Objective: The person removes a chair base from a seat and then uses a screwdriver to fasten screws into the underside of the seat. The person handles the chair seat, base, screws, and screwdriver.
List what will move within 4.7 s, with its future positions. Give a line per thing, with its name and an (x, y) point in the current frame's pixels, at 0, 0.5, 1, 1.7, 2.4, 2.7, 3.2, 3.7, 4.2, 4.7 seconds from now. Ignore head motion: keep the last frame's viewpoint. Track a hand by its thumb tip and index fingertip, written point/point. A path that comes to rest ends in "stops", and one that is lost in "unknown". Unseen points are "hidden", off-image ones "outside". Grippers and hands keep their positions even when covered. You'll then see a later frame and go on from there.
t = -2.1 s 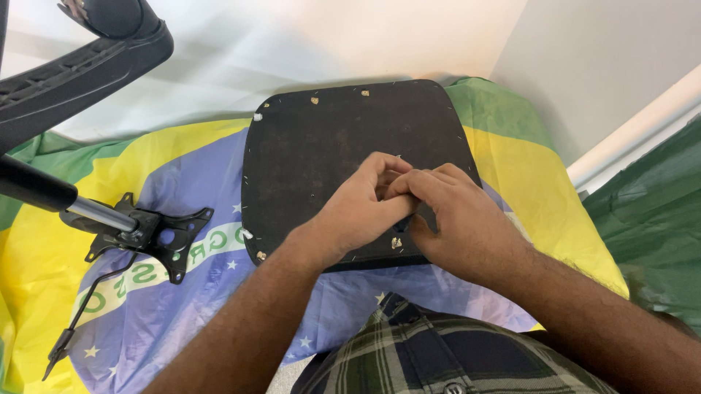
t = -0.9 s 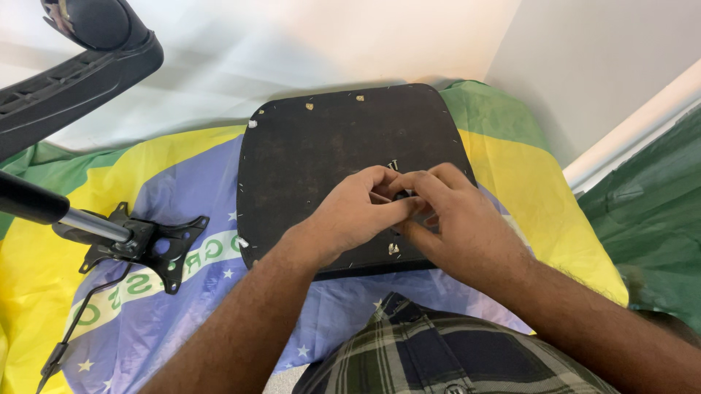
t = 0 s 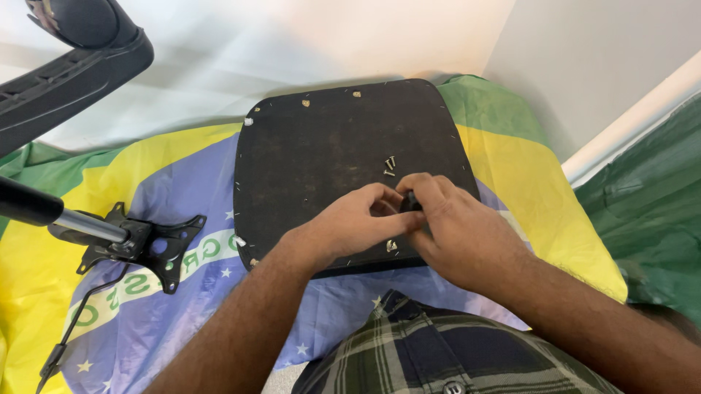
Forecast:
black-handled screwdriver: (409, 204) (440, 203) (457, 197) (442, 201) (446, 203) (446, 205) (446, 206) (439, 208) (432, 214) (430, 217)
left hand: (411, 219)/(397, 206) (396, 251)/(397, 233) (407, 251)/(394, 250) (399, 251)/(395, 253) (406, 255)/(393, 248) (401, 255)/(389, 253) (404, 258)/(392, 255) (399, 255)/(396, 252) (400, 252)/(395, 247) (391, 247)/(395, 246)
right hand: (405, 225)/(407, 187) (447, 195)/(467, 176) (467, 188)/(489, 170) (450, 192)/(469, 175) (452, 195)/(471, 177) (453, 196)/(472, 181) (453, 199)/(473, 182) (443, 200)/(464, 185) (431, 209)/(453, 193) (428, 212)/(448, 194)

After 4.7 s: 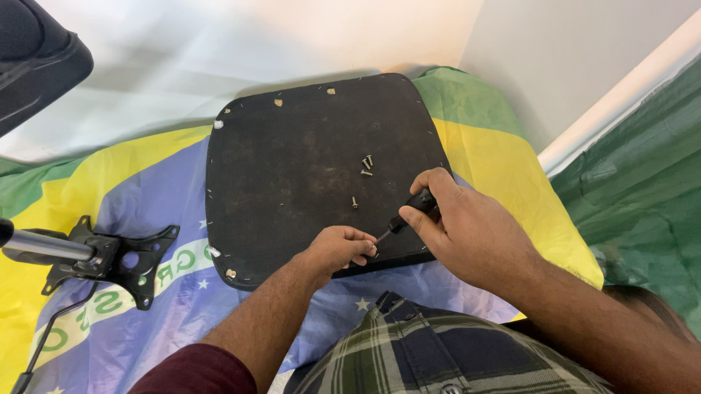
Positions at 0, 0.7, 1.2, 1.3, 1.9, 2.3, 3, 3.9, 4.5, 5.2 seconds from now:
black-handled screwdriver: (405, 217) (403, 218) (397, 226) (396, 229) (380, 225) (380, 217) (375, 209) (380, 207) (409, 198) (413, 200)
left hand: (370, 247)/(374, 245) (369, 245)/(376, 243) (369, 245)/(374, 243) (369, 245)/(373, 244) (363, 213)/(361, 211) (391, 206)/(395, 190) (382, 201)/(381, 191) (371, 231)/(374, 197) (381, 255)/(376, 253) (380, 261)/(377, 259)
right hand: (403, 212)/(421, 192) (403, 217)/(421, 194) (397, 243)/(392, 219) (385, 244)/(387, 226) (395, 238)/(372, 214) (405, 221)/(374, 196) (375, 228)/(367, 194) (380, 226)/(374, 196) (404, 204)/(411, 180) (406, 203)/(416, 180)

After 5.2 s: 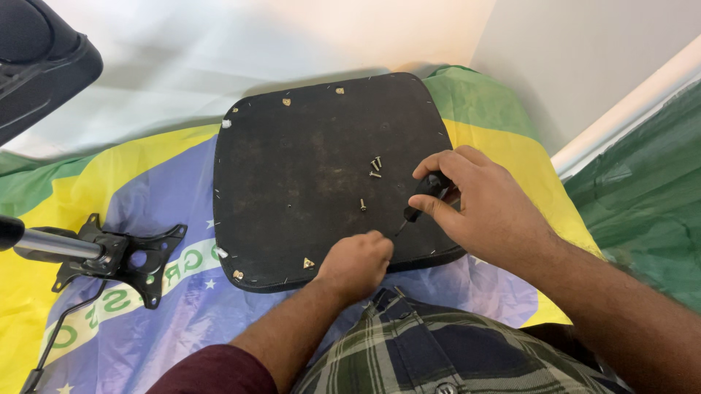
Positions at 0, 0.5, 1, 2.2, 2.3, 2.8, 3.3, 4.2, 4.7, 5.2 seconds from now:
black-handled screwdriver: (419, 201) (433, 204) (442, 196) (390, 230) (383, 230) (370, 229) (369, 228) (359, 235) (353, 238) hidden
brass screw: (308, 263) (308, 263) (308, 263) (333, 255) (336, 255) (341, 254) (343, 255) stops
left hand: (385, 262)/(382, 260) (399, 312)/(400, 311) (382, 243)/(386, 234) (328, 258)/(326, 249) (331, 259)/(330, 251) (336, 259)/(336, 255) (339, 263)/(338, 259) (348, 258)/(337, 260) (348, 259)/(339, 261) (345, 255)/(339, 253)
right hand: (413, 205)/(423, 181) (427, 209)/(435, 185) (440, 190)/(451, 167) (394, 226)/(404, 203) (389, 226)/(399, 204) (377, 231)/(382, 208) (368, 242)/(369, 214) (330, 250)/(327, 223) (348, 227)/(371, 219) (366, 244)/(339, 245)

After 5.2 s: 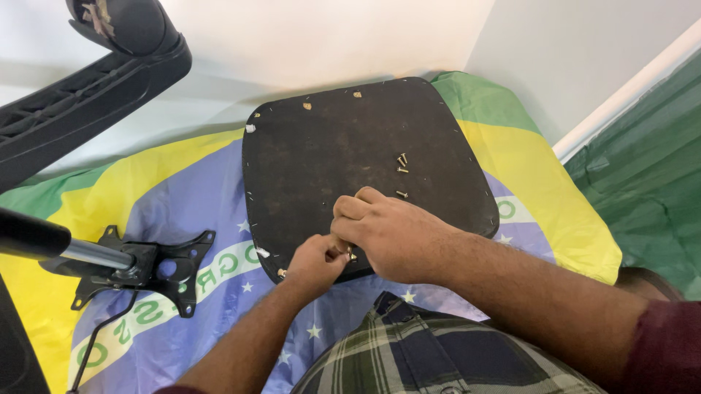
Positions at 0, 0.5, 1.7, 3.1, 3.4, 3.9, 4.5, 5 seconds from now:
black wheeled chair base: (44, 239) (44, 239) outside outside stops
left hand: (348, 256)/(342, 254) outside/(125, 125) (77, 50)/(55, 39) (336, 220)/(331, 208) (333, 210)/(301, 217) (344, 194)/(322, 201) (348, 185)/(337, 184) (350, 186)/(333, 194)
right hand: (372, 245)/(346, 247) (382, 245)/(359, 244) (350, 237)/(334, 234) (323, 239)/(326, 208) (325, 231)/(320, 209) (335, 219)/(334, 196) (345, 210)/(347, 191) (342, 213)/(348, 188)

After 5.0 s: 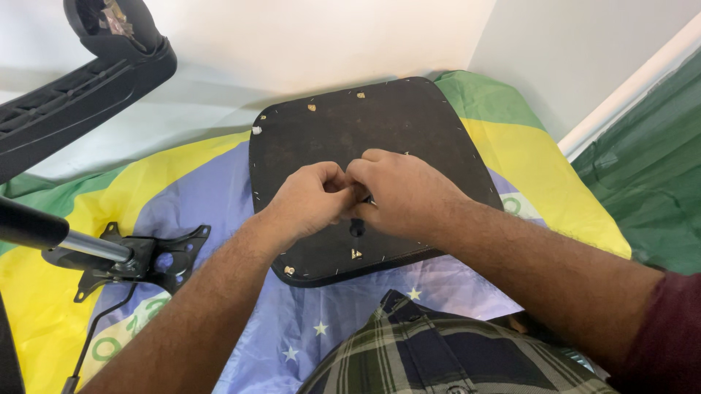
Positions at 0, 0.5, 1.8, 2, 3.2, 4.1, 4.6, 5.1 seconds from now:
left hand: (364, 189)/(348, 198) (359, 194)/(354, 191) (362, 193)/(360, 180) (363, 195)/(361, 183) (362, 196)/(356, 191) (366, 200)/(348, 202) (361, 198)/(353, 188) (360, 205)/(358, 201)

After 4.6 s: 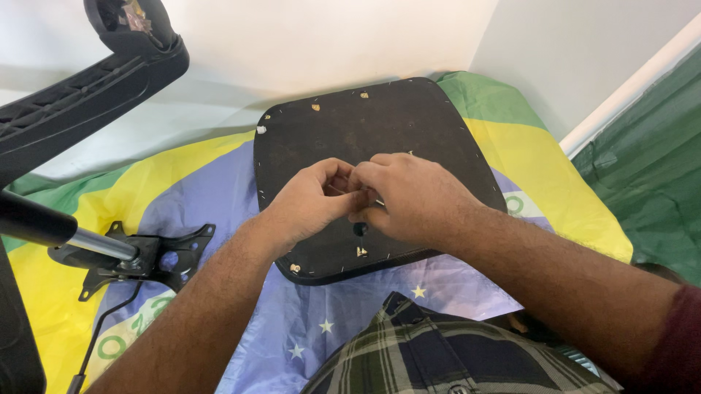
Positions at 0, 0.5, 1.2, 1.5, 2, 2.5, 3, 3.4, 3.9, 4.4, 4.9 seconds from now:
left hand: (365, 198)/(356, 188) (363, 205)/(362, 200) (366, 196)/(367, 185) (365, 199)/(349, 194) (363, 200)/(349, 196) (364, 191)/(355, 186) (363, 194)/(358, 192) (363, 191)/(353, 194) (362, 200)/(359, 191) (361, 194)/(354, 171) (364, 196)/(364, 169)
right hand: (368, 219)/(368, 196) (367, 221)/(361, 195) (376, 217)/(355, 202) (365, 217)/(361, 196) (365, 217)/(358, 195) (361, 218)/(363, 196) (365, 217)/(359, 193) (362, 214)/(366, 191) (361, 223)/(355, 201) stops

